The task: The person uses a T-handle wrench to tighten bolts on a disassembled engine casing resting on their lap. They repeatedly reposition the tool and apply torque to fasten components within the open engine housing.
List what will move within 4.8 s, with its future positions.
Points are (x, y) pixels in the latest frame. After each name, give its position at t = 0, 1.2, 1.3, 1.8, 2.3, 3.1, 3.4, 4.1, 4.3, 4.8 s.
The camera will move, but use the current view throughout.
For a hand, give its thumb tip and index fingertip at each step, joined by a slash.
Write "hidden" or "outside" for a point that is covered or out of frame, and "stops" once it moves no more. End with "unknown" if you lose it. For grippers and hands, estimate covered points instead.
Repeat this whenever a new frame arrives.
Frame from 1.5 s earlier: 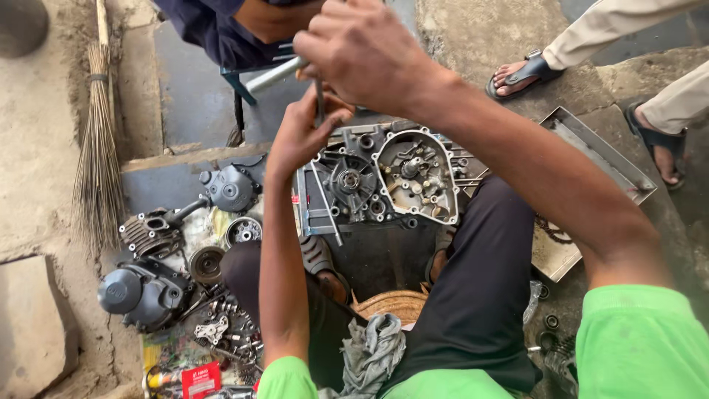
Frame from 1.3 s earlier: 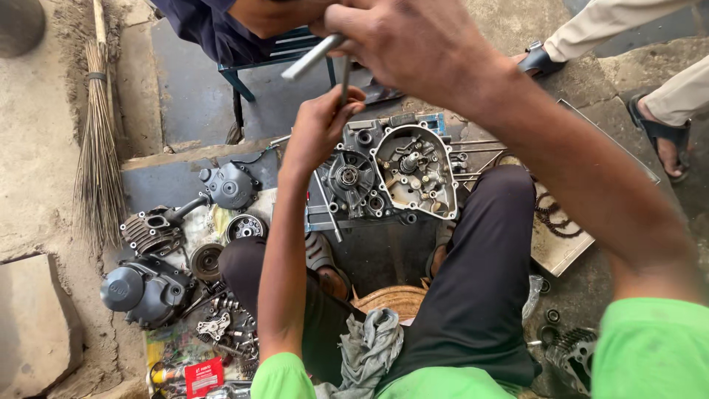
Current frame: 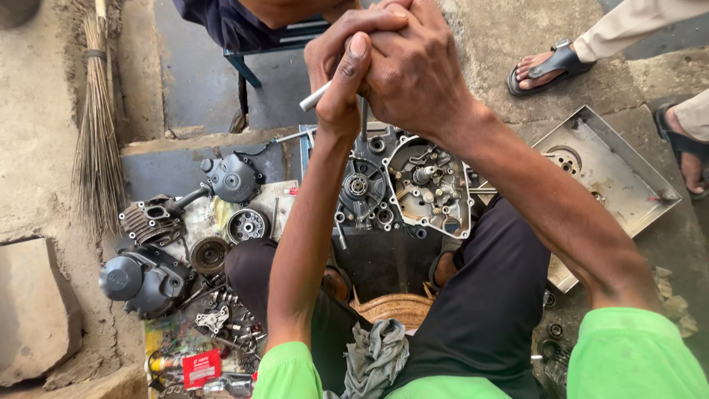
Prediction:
steel T-handle wrench: (361, 89) (417, 66) (421, 73) (420, 69) (417, 68) (474, 53) (479, 81) (471, 53) (480, 51) (462, 57)
left hand: (361, 46)/(395, 21) (420, 109)/(411, 83) (438, 126)/(400, 39) (452, 54)/outside (455, 81)/(428, 0) (460, 100)/(461, 93) (457, 109)/(459, 102) (489, 55)/(498, 1) (501, 44)/(528, 3) (477, 33)/(481, 1)
right hand: (360, 62)/(365, 60) (429, 97)/(430, 37) (413, 91)/(427, 53) (405, 58)/(419, 54) (411, 69)/(424, 50) (491, 23)/(495, 23) (480, 57)/(478, 53) (459, 44)/(473, 41) (474, 41)/(478, 43) (461, 35)/(467, 27)

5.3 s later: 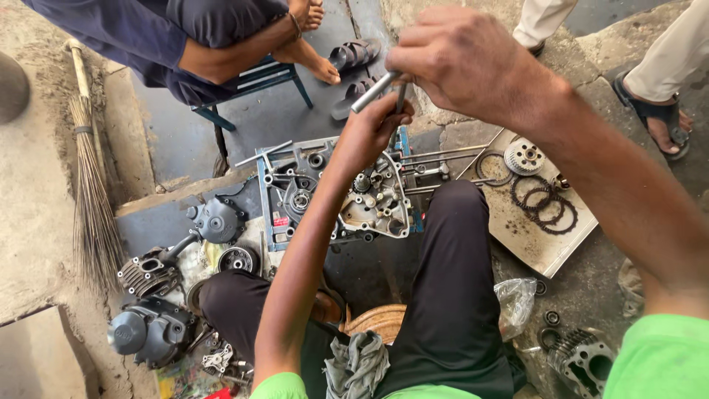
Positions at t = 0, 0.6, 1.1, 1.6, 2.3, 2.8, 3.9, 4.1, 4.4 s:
steel T-handle wrench: (400, 84) (395, 93) (397, 68) (423, 66) (422, 83) (405, 99) (417, 102) (419, 104) (429, 106)
left hand: (406, 117)/(406, 112) (413, 126)/(408, 114) (427, 86)/(438, 89) (433, 82)/(436, 79) (431, 91)/(428, 93) (418, 116)/(426, 103) (264, 147)/(258, 149) (272, 162)/(265, 166) (272, 164)/(269, 173)
right hand: (406, 70)/(409, 68) (388, 96)/(409, 76) (434, 62)/(429, 39) (463, 76)/(388, 50) (423, 71)/(432, 55) (449, 77)/(398, 80) (392, 142)/(422, 102) (393, 138)/(428, 99) (400, 139)/(430, 104)

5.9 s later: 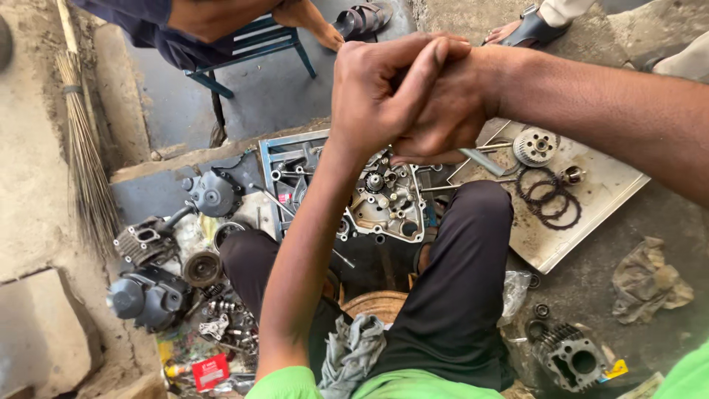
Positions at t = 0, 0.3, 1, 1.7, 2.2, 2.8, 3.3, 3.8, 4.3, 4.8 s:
steel T-handle wrench: (443, 135) (425, 138) (434, 101) (447, 139) (432, 144) (437, 116) (436, 126) (437, 130) (442, 130) (453, 114)
open grey engine casing: (350, 194) (350, 194) (364, 204) (357, 209) stops
left hand: (443, 48)/(460, 41) (236, 57)/(251, 66) (278, 184)/(278, 193) (518, 148)/(473, 54) (485, 135)/(485, 66) (469, 146)/(479, 67) (454, 112)/(486, 90) (452, 117)/(489, 99) (454, 120)/(498, 103) (465, 140)/(469, 92)
right hand: (410, 156)/(446, 125) (386, 159)/(429, 132) (380, 100)/(429, 93) (422, 124)/(425, 108) (409, 111)/(435, 97) (423, 144)/(426, 107) (427, 115)/(431, 96) (437, 110)/(441, 85) (444, 112)/(457, 99) (469, 106)/(485, 107)

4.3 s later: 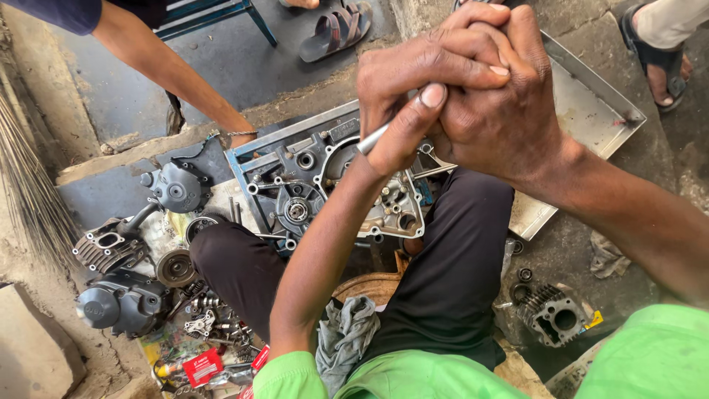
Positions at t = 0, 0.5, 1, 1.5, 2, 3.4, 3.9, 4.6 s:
steel T-handle wrench: (427, 109) (437, 88) (446, 160) (448, 191) (450, 203) (435, 206) (430, 214) (422, 253)
left hand: (441, 100)/(491, 74) (450, 115)/(453, 59) (424, 178)/(439, 161) (431, 186)/(443, 165) (477, 214)/(507, 139) (435, 215)/(442, 198) (418, 211)/(432, 198) (455, 285)/(477, 217)
right hand: (427, 86)/(440, 69) (458, 80)/(477, 81) (457, 181)/(431, 164) (452, 239)/(446, 183) (431, 180)/(449, 174) (453, 227)/(436, 226) (443, 253)/(404, 255) (407, 240)/(421, 216)

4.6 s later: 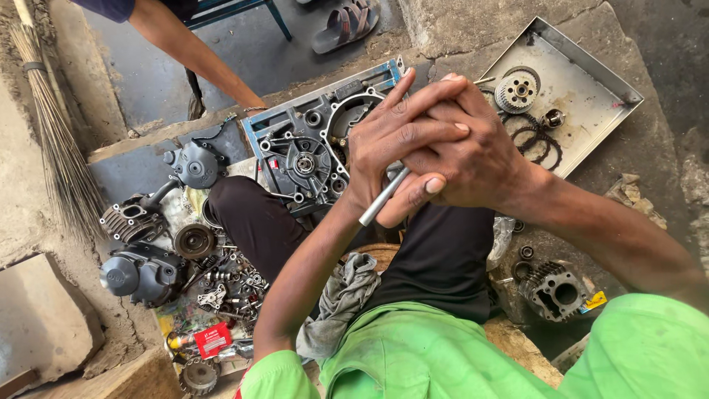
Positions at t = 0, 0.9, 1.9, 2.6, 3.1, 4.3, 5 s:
steel T-handle wrench: (412, 166) (335, 122) (294, 102) (298, 116) (292, 107) (356, 202) (355, 209)
left hand: (437, 179)/(457, 124) (349, 125)/(356, 115) (335, 111)/(328, 100) (293, 91)/(342, 80) (289, 80)/(336, 62) (362, 202)/(362, 190) (359, 204)/(359, 186)
right hand: (400, 161)/(413, 143) (332, 132)/(328, 112) (281, 110)/(274, 102) (306, 106)/(313, 105) (295, 92)/(304, 79) (353, 205)/(331, 203) (358, 221)/(329, 233)

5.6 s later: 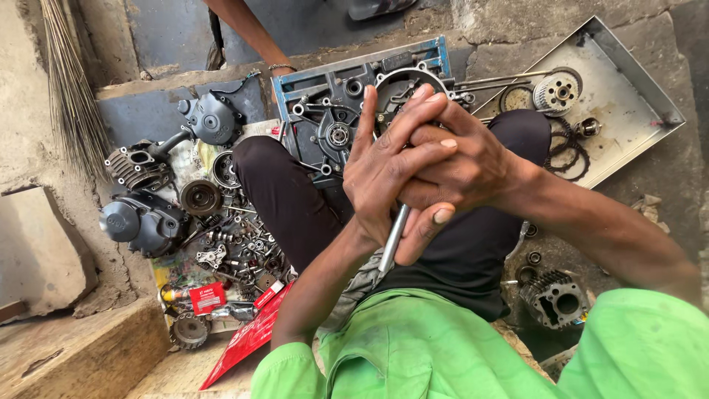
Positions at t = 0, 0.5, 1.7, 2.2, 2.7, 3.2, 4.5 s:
steel T-handle wrench: (410, 194) (409, 201) (327, 156) (336, 159) (322, 169) (319, 163) (283, 81)
left hand: (441, 199)/(440, 134) (433, 183)/(448, 143) (340, 166)/(353, 148) (347, 157)/(343, 140) (333, 171)/(334, 113) (352, 182)/(333, 110) (305, 99)/(306, 92)
right hand: (390, 189)/(410, 178) (391, 186)/(402, 178) (318, 171)/(309, 152) (342, 186)/(307, 136) (319, 158)/(327, 147) (318, 161)/(321, 140) (277, 77)/(281, 65)

